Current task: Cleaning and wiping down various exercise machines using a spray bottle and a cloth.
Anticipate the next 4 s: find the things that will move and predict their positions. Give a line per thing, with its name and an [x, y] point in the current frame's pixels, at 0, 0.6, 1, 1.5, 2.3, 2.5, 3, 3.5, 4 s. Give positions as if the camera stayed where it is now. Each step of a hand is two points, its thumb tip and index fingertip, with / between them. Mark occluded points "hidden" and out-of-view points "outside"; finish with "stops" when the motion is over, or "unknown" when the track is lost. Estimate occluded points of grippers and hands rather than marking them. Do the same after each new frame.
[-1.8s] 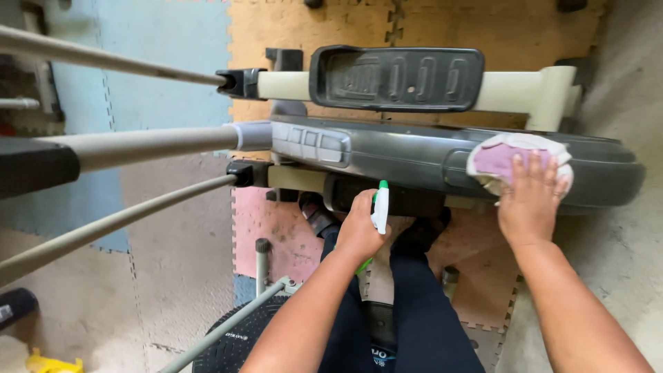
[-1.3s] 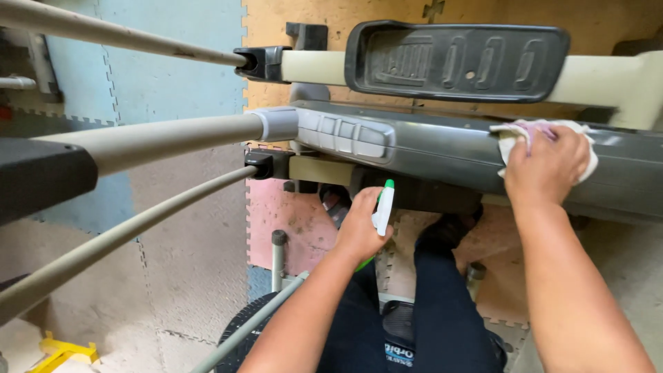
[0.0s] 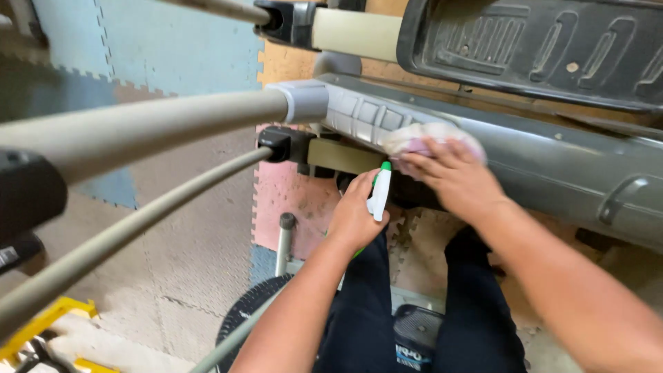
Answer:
green spray bottle with white trigger head: [376, 201] [384, 210] [355, 193] [322, 165] [372, 188] [427, 212] [549, 257] [511, 219] [560, 208]
white and purple cleaning cloth: [433, 146] [473, 136] [420, 115] [354, 99] [442, 110] [528, 125] outside outside outside
left hand: [382, 212]/[379, 169] [393, 218]/[381, 178] [364, 201]/[352, 163] [331, 173]/[319, 134] [377, 199]/[371, 156] [432, 224]/[433, 174] [548, 270]/[573, 217] [511, 234]/[544, 179] [557, 224]/[588, 162]
right hand: [438, 180]/[408, 162] [449, 164]/[445, 137] [396, 133]/[390, 108] [331, 117]/[327, 89] [444, 102]/[454, 105] [538, 119]/[545, 119] outside outside outside

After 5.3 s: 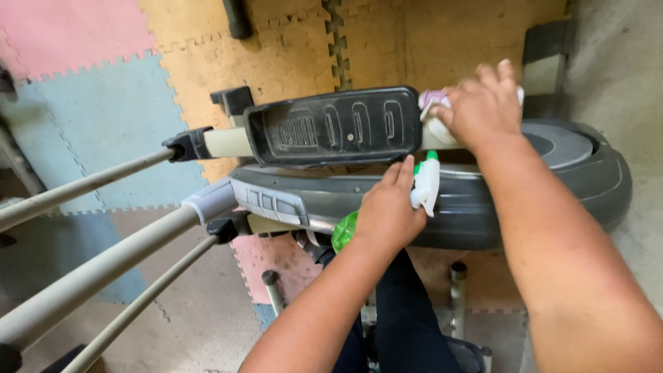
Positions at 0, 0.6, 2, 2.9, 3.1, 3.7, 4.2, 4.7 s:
green spray bottle with white trigger head: [404, 199] [386, 197] [282, 214] [265, 216] [263, 218] [260, 219] [262, 215] [259, 206]
white and purple cleaning cloth: [456, 110] [473, 109] [293, 148] [255, 146] [257, 141] [253, 129] [261, 129] [283, 123]
black elliptical foot pedal: [334, 127] [334, 127] [334, 127] [334, 127] [334, 127] [335, 128] [338, 131] [349, 130]
left hand: [420, 210]/[408, 156] [393, 204]/[380, 183] [290, 214]/[267, 190] [274, 218]/[248, 198] [273, 221]/[246, 198] [269, 222]/[243, 199] [270, 219]/[244, 197] [269, 210]/[241, 186]
right hand: [435, 117]/[445, 92] [450, 140]/[454, 101] [294, 165]/[280, 155] [262, 175]/[253, 173] [266, 160]/[260, 160] [256, 157]/[254, 147] [262, 159]/[260, 148] [284, 155]/[281, 143]

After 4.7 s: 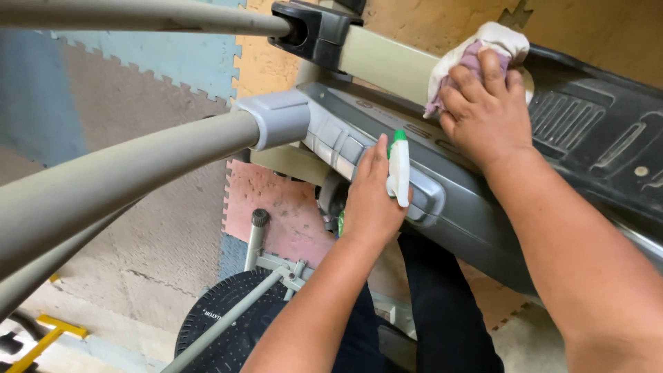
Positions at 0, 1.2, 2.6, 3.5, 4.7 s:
green spray bottle with white trigger head: [396, 177] [400, 178] [453, 238] [487, 304] outside
white and purple cleaning cloth: [481, 65] [507, 79] [454, 151] [539, 207] [537, 301]
black elliptical foot pedal: [596, 135] [614, 129] [446, 108] stops
left hand: [407, 189]/[380, 134] [416, 181]/[387, 136] [466, 242]/[447, 187] [501, 312]/[493, 254] outside
right hand: [444, 112]/[451, 93] [483, 115]/[473, 91] [450, 177]/[443, 150] [501, 246]/[507, 213] [551, 314]/[527, 299]

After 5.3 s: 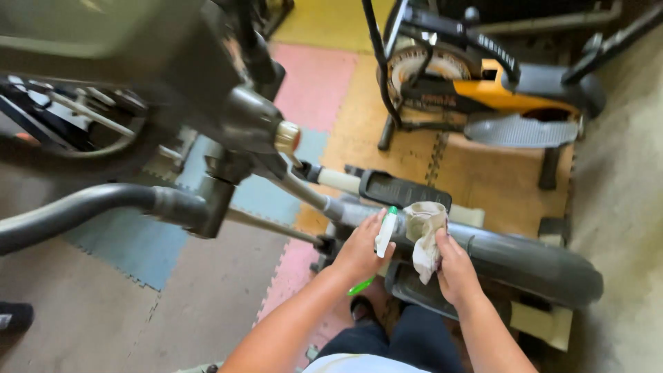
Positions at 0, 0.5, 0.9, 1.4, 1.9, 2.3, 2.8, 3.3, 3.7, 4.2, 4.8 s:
green spray bottle with white trigger head: [381, 240] [313, 237] [226, 246] [115, 248] [94, 234] [146, 219] [230, 244] [282, 244] [295, 225] [352, 218] [441, 240]
white and purple cleaning cloth: [426, 235] [385, 213] [204, 24] outside outside [81, 12] [255, 137] [304, 149] [316, 151] [391, 160] [558, 252]
left hand: [391, 246]/[382, 209] [328, 229]/[301, 189] [240, 223]/[195, 172] [133, 216]/[52, 157] [96, 195]/[24, 139] [157, 178]/[76, 122] [243, 221]/[204, 198] [290, 228]/[263, 208] [301, 216]/[276, 190] [363, 228]/[342, 194] [445, 249]/[445, 219]
right hand: [443, 230]/[425, 228] [403, 209]/[387, 201] [210, 62]/[218, 5] outside outside [147, 79]/[92, 45] [272, 161]/[252, 141] [292, 139]/[286, 134] [306, 121]/[295, 143] [400, 152]/[382, 151] [557, 262]/[563, 250]

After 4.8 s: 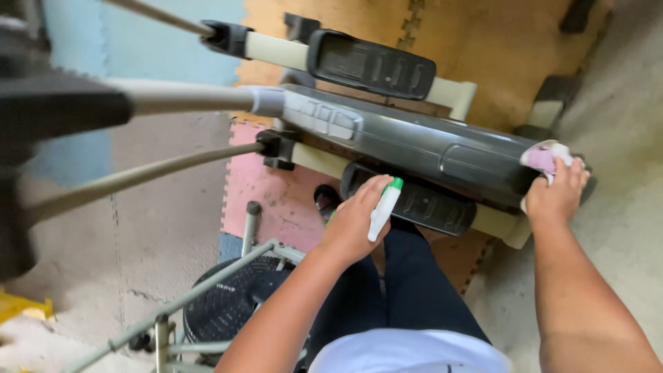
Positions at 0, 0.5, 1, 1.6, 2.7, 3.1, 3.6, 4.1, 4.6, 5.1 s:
green spray bottle with white trigger head: [381, 211] [422, 186] [461, 185] [450, 178] [371, 167] [351, 168] [368, 178] [462, 201] [536, 203] [554, 202]
white and purple cleaning cloth: [547, 162] [443, 142] [581, 157] [519, 142] [428, 121] [386, 122] [459, 165] [520, 180] [587, 198] [615, 179]
left hand: [386, 222]/[389, 178] [422, 196]/[437, 159] [460, 194]/[473, 159] [451, 188]/[442, 170] [374, 177]/[368, 149] [354, 176]/[352, 149] [369, 186]/[377, 155] [460, 208]/[472, 180] [532, 212]/[542, 185] [552, 210]/[557, 184]
right hand: [540, 175]/[554, 158] [421, 160]/[421, 137] [584, 155]/[591, 155] [511, 133]/[504, 134] [395, 121]/[410, 102] [364, 141]/[370, 115] [450, 187]/[436, 167] [500, 178]/[529, 176] [615, 192]/[617, 187] [607, 175]/[611, 171]

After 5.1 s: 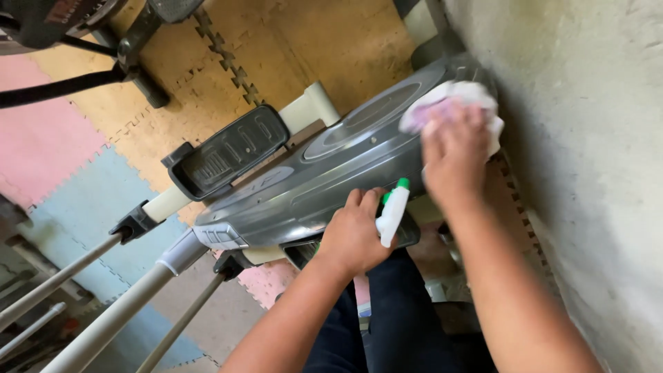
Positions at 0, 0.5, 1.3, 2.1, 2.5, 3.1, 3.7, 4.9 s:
green spray bottle with white trigger head: [391, 214] [389, 219] [295, 280] [218, 318] [216, 317] [220, 308] [219, 300] [211, 298]
white and purple cleaning cloth: [454, 116] [458, 103] [431, 185] [269, 219] [253, 217] [260, 200] [237, 208] [203, 237]
left hand: [390, 230]/[382, 189] [392, 232]/[384, 191] [303, 293]/[290, 254] [226, 324]/[208, 298] [224, 324]/[206, 298] [227, 315]/[209, 294] [223, 300]/[207, 285] [217, 300]/[200, 285]
right hand: [437, 123]/[445, 107] [459, 81]/[457, 75] [441, 186]/[460, 171] [260, 238]/[267, 209] [255, 239]/[244, 216] [255, 209]/[262, 187] [226, 202]/[243, 193] [200, 250]/[187, 240]

